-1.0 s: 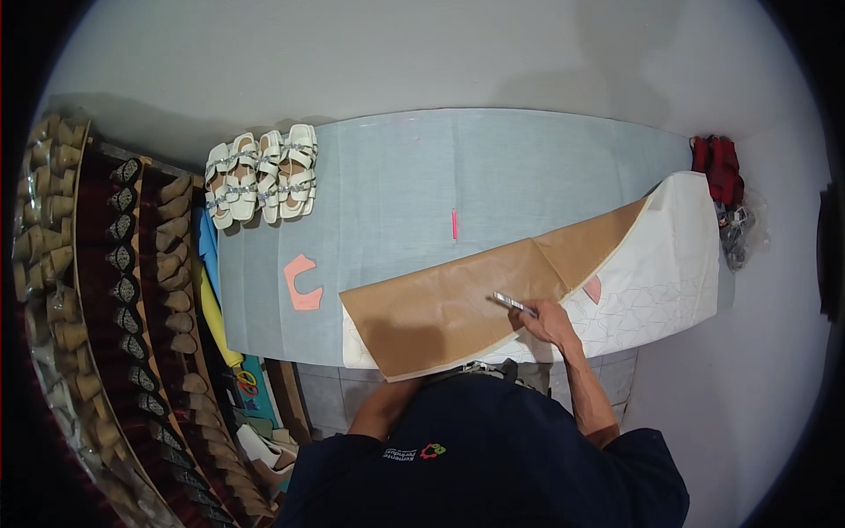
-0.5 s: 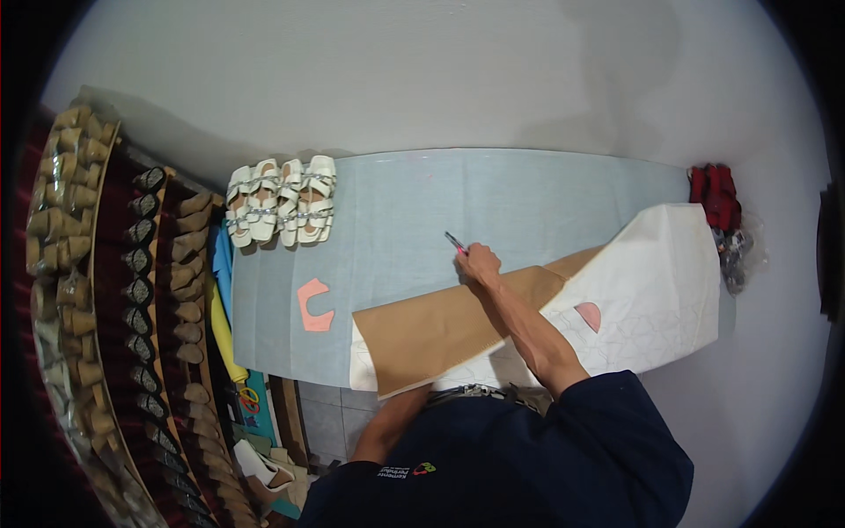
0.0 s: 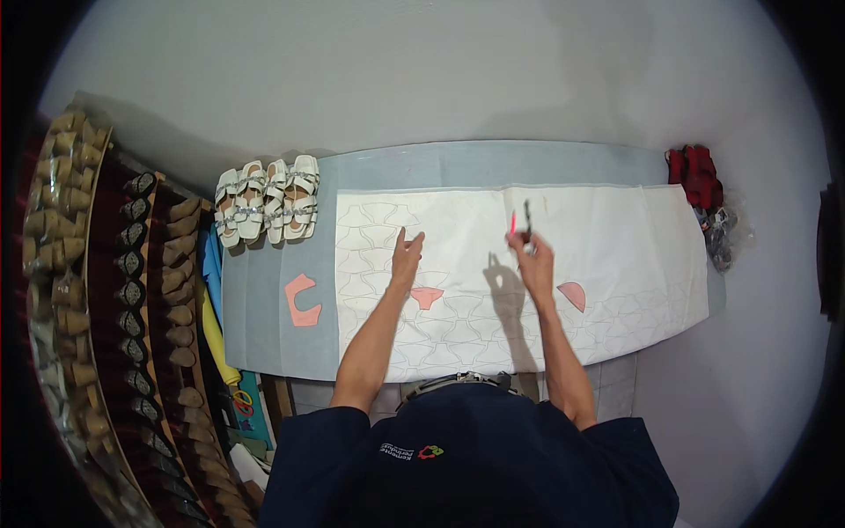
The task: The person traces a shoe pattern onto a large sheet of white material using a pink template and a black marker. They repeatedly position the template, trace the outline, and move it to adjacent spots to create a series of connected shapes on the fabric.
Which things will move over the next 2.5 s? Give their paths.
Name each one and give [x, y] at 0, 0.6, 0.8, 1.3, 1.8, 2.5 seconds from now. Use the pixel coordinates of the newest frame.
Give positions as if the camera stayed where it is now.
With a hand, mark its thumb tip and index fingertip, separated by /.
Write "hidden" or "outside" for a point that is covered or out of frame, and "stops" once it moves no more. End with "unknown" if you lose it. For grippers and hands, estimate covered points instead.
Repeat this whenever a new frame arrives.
large white sheet with tan backing: [515, 280] [496, 287] stops
black and silver marker: [528, 220] [425, 320] [416, 313] [408, 315] [386, 348] [439, 284]
slim bright pink pen-like tool: [512, 226] [413, 331] [354, 365] [277, 409] [254, 411] hidden
left hand: [421, 235]/[410, 234] [410, 333]/[417, 331] [349, 367]/[350, 363] [280, 405]/[277, 406] [253, 408]/[255, 407] [363, 350]/[358, 331]
right hand: [510, 235]/[512, 237] [420, 338]/[427, 331] [412, 331]/[421, 315] [403, 331]/[415, 318] [381, 359]/[397, 352] [424, 304]/[444, 286]

